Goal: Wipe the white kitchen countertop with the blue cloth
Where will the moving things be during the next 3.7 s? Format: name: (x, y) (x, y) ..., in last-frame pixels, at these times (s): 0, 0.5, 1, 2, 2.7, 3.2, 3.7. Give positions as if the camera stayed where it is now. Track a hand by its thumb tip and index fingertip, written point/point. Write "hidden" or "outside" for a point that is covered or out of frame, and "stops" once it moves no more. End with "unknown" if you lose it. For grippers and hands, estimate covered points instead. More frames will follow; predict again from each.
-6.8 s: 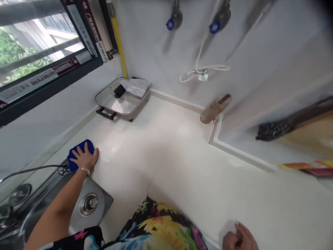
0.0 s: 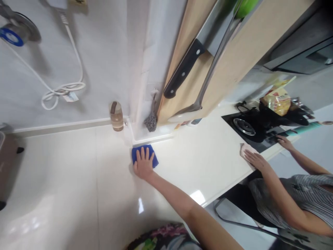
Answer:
blue cleaning cloth: (145, 156) (147, 188) (147, 187) (189, 200) outside outside outside
right hand: (134, 164)/(137, 151) (139, 203)/(136, 186) (208, 189)/(205, 179) (208, 192)/(207, 181) (209, 197)/(209, 185) unknown

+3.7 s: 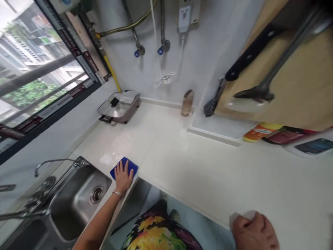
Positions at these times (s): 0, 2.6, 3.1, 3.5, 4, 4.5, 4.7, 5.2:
blue cleaning cloth: (124, 169) (167, 115) (171, 111) (168, 119) (191, 156) (215, 178) (211, 174) (213, 176)
left hand: (132, 169)/(128, 162) (175, 116)/(173, 111) (178, 113)/(177, 107) (174, 122)/(175, 116) (196, 170)/(203, 160) (202, 166)/(212, 162) (181, 144)/(184, 137) (177, 146)/(176, 138)

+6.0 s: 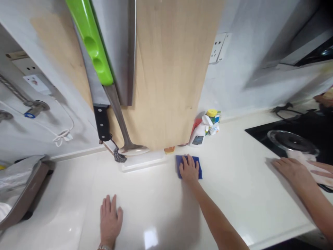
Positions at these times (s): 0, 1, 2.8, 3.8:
blue cleaning cloth: (189, 167) (196, 181) (152, 220) (144, 184)
left hand: (118, 210)/(115, 197) (119, 209)/(115, 197) (75, 214)/(72, 205) (75, 216)/(70, 207)
right hand: (182, 164)/(183, 157) (189, 180)/(189, 170) (145, 220)/(145, 204) (138, 182)/(143, 172)

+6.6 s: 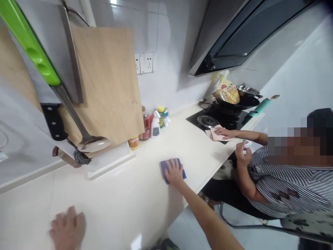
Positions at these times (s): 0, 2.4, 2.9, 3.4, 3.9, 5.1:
blue cleaning cloth: (173, 170) (174, 145) (168, 177) (164, 194) (165, 195) (155, 156)
right hand: (167, 170)/(167, 162) (169, 145)/(168, 140) (160, 177)/(161, 168) (162, 188)/(160, 175) (161, 188)/(160, 183) (147, 163)/(149, 153)

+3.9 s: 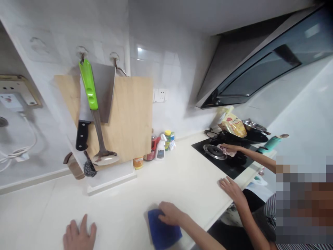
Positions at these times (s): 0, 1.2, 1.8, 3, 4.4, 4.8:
blue cleaning cloth: (164, 228) (158, 179) (153, 169) (164, 175) (162, 189) (154, 172)
right hand: (161, 218)/(160, 213) (149, 185)/(152, 175) (145, 174)/(148, 165) (161, 180)/(160, 173) (157, 197)/(156, 187) (148, 177)/(149, 169)

